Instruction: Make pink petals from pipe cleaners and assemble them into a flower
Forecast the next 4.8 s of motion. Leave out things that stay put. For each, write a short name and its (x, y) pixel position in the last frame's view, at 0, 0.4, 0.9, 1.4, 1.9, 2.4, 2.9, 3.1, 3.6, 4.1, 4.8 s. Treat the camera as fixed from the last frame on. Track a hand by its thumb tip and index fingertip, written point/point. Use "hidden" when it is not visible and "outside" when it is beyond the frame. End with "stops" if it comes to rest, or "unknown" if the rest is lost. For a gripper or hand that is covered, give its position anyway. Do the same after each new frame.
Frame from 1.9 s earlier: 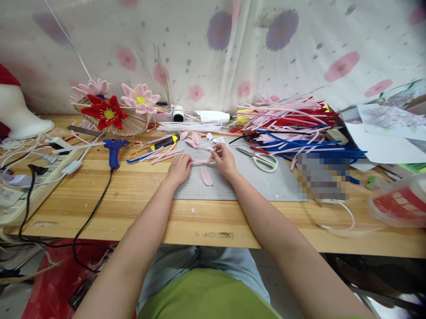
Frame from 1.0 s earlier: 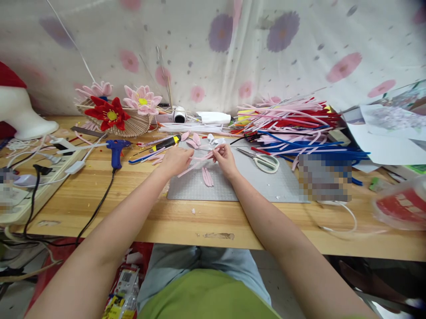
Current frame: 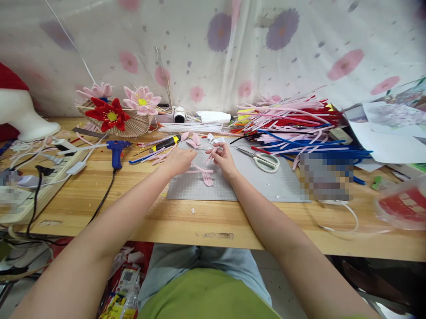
pink pipe cleaner bunch: (201, 152) (201, 162) (199, 166) (203, 149) (192, 159) (189, 161) (191, 161) (190, 158) (188, 158) (190, 163) (202, 156)
left hand: (188, 161)/(192, 159) (191, 161)/(194, 156) (191, 154)/(194, 149) (190, 136)/(190, 138) (186, 148)/(190, 151) (178, 146)/(186, 151) (187, 150)/(189, 150) (184, 149)/(186, 151) (177, 147)/(179, 148) (190, 149)/(191, 154) (204, 158)/(201, 159)
right hand: (211, 152)/(215, 147) (207, 155)/(210, 150) (200, 167)/(193, 163) (208, 157)/(202, 151) (194, 171)/(200, 160) (194, 169)/(197, 166) (199, 161)/(198, 165) (203, 156)/(203, 163) (204, 158)/(205, 163) (193, 166)/(198, 148) (202, 156)/(203, 158)

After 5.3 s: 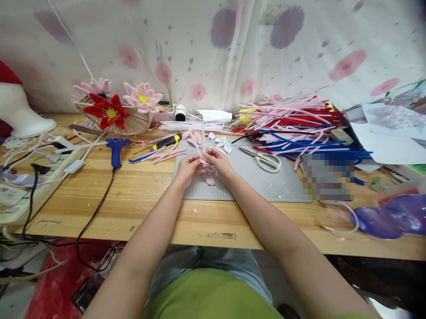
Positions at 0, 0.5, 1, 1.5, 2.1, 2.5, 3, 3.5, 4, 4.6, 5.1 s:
pink pipe cleaner bunch: (202, 158) (197, 154) (196, 157) (190, 157) (193, 156) (194, 156) (194, 155) (191, 155) (192, 152) (184, 152) (200, 153)
left hand: (206, 158)/(202, 158) (199, 156)/(196, 155) (193, 152)/(195, 153) (187, 150)/(186, 152) (203, 157)/(197, 153) (204, 160)/(199, 154) (197, 153)/(199, 153) (192, 150)/(195, 151) (198, 153)/(196, 153) (187, 150)/(184, 150) (204, 158)/(198, 161)
right hand: (203, 153)/(206, 156) (200, 160)/(199, 157) (199, 160)/(202, 166) (199, 162)/(201, 167) (198, 163)/(196, 164) (206, 156)/(205, 160) (200, 158)/(200, 163) (201, 161)/(201, 164) (200, 160)/(202, 165) (196, 163)/(198, 168) (204, 156)/(200, 155)

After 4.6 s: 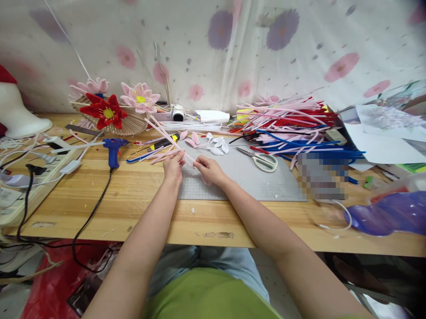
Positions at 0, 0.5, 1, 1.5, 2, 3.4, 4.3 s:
pink pipe cleaner bunch: (182, 152) (197, 153) (206, 151) (213, 149) (194, 153) (194, 154) (188, 155)
pink pipe cleaner petal: (206, 181) (206, 181) (206, 181) (206, 181) (206, 181) (202, 169) hidden
left hand: (184, 150)/(182, 150) (201, 158)/(196, 161) (205, 159)/(200, 164) (189, 160)/(185, 165) (197, 157)/(197, 159) (197, 157)/(194, 161) (193, 154)/(190, 159)
right hand: (194, 163)/(196, 168) (202, 156)/(198, 155) (204, 150)/(206, 155) (210, 149)/(209, 152) (190, 152)/(193, 156) (199, 160)/(201, 154) (202, 157)/(203, 157)

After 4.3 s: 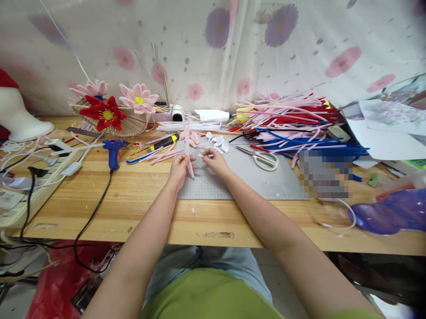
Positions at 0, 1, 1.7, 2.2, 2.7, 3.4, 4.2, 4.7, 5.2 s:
pink pipe cleaner bunch: (188, 155) (207, 153) (208, 158) (199, 156) (201, 158) (208, 151) (190, 159) stops
left hand: (192, 154)/(189, 159) (199, 166)/(198, 171) (202, 168)/(201, 173) (196, 159)/(197, 163) (192, 155)/(195, 161) (203, 164)/(199, 166) (194, 156)/(191, 157) (198, 161)/(197, 158) (194, 157)/(192, 155)
right hand: (202, 156)/(203, 157) (231, 142)/(235, 139) (230, 142)/(232, 141) (199, 154)/(200, 152) (200, 146)/(202, 152) (211, 141)/(213, 147) (193, 167)/(193, 158) (199, 157)/(201, 153) (193, 160)/(197, 161)

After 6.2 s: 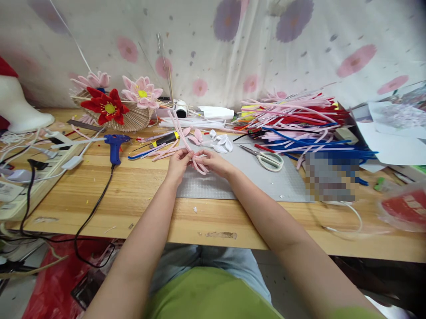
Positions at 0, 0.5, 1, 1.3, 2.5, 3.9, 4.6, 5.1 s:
pink pipe cleaner bunch: (190, 154) (192, 155) (190, 153) (188, 152) (191, 155) (211, 145) (203, 154) (189, 152)
left hand: (196, 150)/(192, 153) (195, 149)/(192, 155) (194, 150)/(193, 153) (191, 147)/(190, 152) (195, 150)/(196, 153) (205, 156)/(203, 164) (203, 158)/(204, 158) (193, 151)/(193, 156)
right hand: (194, 159)/(196, 159) (197, 167)/(196, 165) (197, 155)/(195, 161) (195, 155)/(194, 164) (190, 165)/(194, 170) (210, 140)/(214, 142) (199, 150)/(203, 152) (210, 160)/(211, 156)

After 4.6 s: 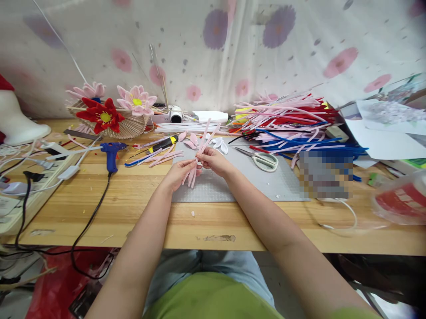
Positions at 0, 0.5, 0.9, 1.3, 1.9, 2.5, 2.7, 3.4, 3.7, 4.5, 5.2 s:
pink pipe cleaner bunch: (198, 159) (184, 157) (189, 158) (193, 157) (194, 160) (192, 159) (195, 158) (195, 151) (202, 153) (197, 157) (195, 160)
short pink pipe cleaner: (205, 166) (204, 166) (196, 161) (195, 162) hidden hidden hidden hidden hidden hidden hidden
left hand: (199, 162)/(200, 163) (188, 155)/(189, 161) (194, 157)/(193, 160) (194, 159)/(194, 160) (198, 160)/(195, 163) (196, 160)/(195, 164) (201, 163)/(198, 167) (191, 162)/(192, 164) (196, 164)/(197, 166) (198, 161)/(200, 164) (201, 165)/(198, 165)
right hand: (194, 155)/(198, 156) (206, 163)/(207, 160) (197, 164)/(200, 160) (191, 169)/(196, 161) (193, 168)/(197, 160) (200, 163)/(199, 156) (197, 160)/(197, 157) (219, 137)/(221, 140) (210, 145)/(213, 147) (194, 155)/(200, 156) (193, 157)/(196, 158)

